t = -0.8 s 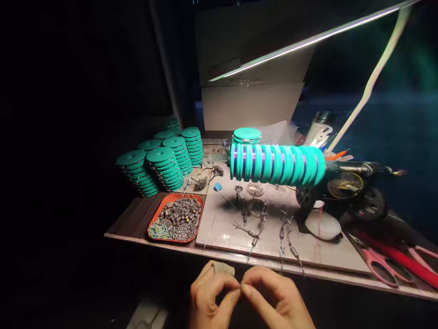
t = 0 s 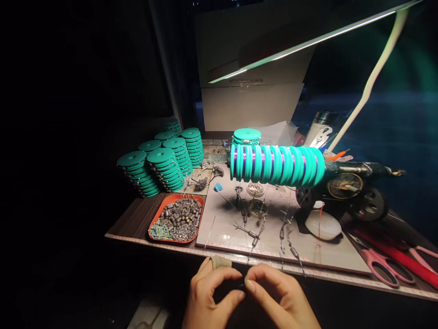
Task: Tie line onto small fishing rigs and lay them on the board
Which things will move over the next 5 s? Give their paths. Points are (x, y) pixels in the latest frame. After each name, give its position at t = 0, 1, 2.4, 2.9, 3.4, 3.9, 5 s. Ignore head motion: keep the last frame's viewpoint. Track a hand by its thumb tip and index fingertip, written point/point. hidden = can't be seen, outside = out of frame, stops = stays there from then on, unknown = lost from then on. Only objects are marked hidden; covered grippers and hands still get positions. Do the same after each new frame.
left hand: (238, 291)/(241, 280) (239, 285)/(237, 289) (235, 287)/(237, 304) (238, 292)/(239, 281) (238, 284)/(247, 296) (238, 284)/(236, 287) (232, 285)/(236, 266)
right hand: (247, 280)/(246, 291) (244, 280)/(244, 291) (243, 287)/(244, 302) (246, 281)/(246, 292) unknown

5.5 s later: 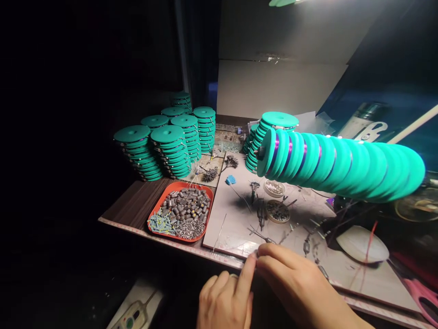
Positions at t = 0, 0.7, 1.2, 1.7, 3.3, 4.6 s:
thin fishing line rig with blue sleeve: hidden (268, 269) (271, 274) (263, 321) (272, 315) (268, 317)
left hand: (242, 284)/(251, 256) (245, 273)/(255, 255) (248, 259)/(257, 264) (260, 324)/(255, 326) (273, 317)/(268, 313) (268, 317)/(268, 321)
right hand: (267, 267)/(259, 277) (288, 290)/(280, 289) (293, 307)/(289, 316) outside unknown

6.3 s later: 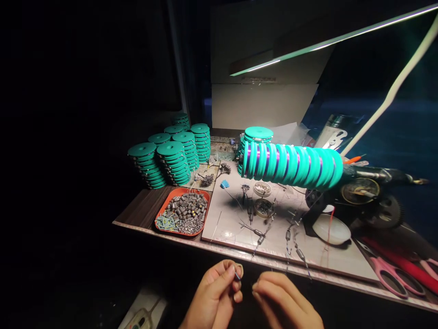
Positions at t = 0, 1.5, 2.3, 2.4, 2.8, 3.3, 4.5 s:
thin fishing line rig with blue sleeve: (240, 279) (244, 280) (244, 283) stops
left hand: (239, 267)/(239, 275) (245, 278)/(244, 278) (241, 280)/(245, 285) (242, 281)/(245, 285) (245, 284)/(246, 285) (244, 283)/(247, 290) (239, 284)/(242, 291)

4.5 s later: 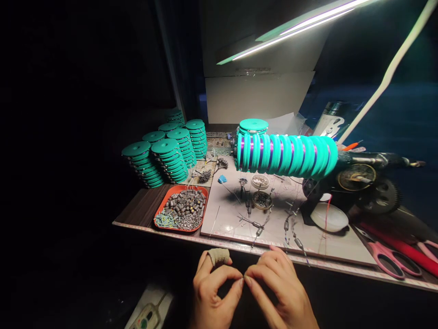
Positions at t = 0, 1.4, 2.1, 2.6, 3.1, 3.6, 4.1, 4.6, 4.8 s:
thin fishing line rig with blue sleeve: (244, 277) (242, 277) (242, 278) (241, 284) (236, 279) (230, 257) (229, 264) (229, 270) (228, 272)
left hand: (238, 277)/(241, 283) (230, 275)/(238, 281) (232, 275)/(239, 280) (237, 277)/(239, 287) (238, 279)/(236, 279) (191, 223)/(195, 225) (212, 244)/(216, 240) (225, 270)/(225, 276) (224, 273)/(223, 278)
right hand: (254, 278)/(249, 283) (253, 275)/(246, 282) (252, 275)/(247, 286) (253, 281)/(246, 288) (251, 277)/(242, 283) (243, 260)/(237, 267) (244, 262)/(236, 270) (243, 269)/(234, 275) (241, 270)/(233, 277)

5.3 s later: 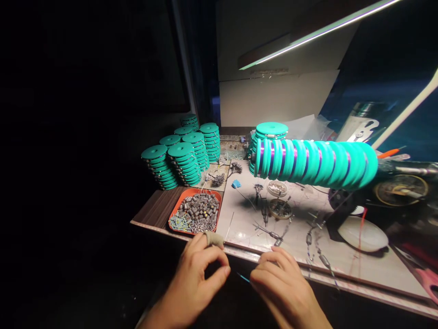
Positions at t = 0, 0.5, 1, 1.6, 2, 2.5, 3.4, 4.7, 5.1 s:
thin fishing line rig with blue sleeve: (244, 278) (245, 272) (249, 272) (245, 275) (247, 272) (250, 271) (245, 249) hidden hidden
left hand: (225, 261)/(226, 266) (207, 224)/(210, 228) (220, 234)/(219, 240) (240, 264)/(239, 269) (246, 269)/(243, 278) (246, 273)/(245, 274) (231, 269)/(238, 243) (231, 266)/(238, 239) (231, 265)/(239, 239)
right hand: (259, 279)/(251, 287) (260, 276)/(253, 283) (263, 278)/(259, 289) (258, 279)/(254, 295) (256, 279)/(254, 292) (259, 275)/(256, 281) (254, 246)/(250, 253) (300, 239)/(296, 257) (303, 240)/(298, 252)

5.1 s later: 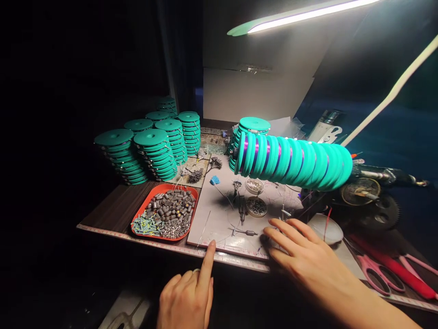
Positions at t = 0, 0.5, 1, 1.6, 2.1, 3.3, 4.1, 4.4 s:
thin fishing line rig with blue sleeve: hidden hidden (267, 256) (260, 271) (261, 257) hidden hidden hidden
left hand: (203, 275)/(213, 245) (202, 273)/(214, 244) (262, 302)/(258, 288) (262, 277)/(257, 275) (259, 272)/(254, 273) (269, 288)/(249, 279) (249, 273)/(244, 289) (249, 273)/(243, 285)
right hand: (278, 244)/(272, 255) (276, 245)/(270, 254) (274, 272)/(276, 285) (266, 278)/(266, 286) (268, 271)/(267, 281) (259, 268)/(265, 285) (259, 268)/(267, 278) (258, 267)/(269, 284)

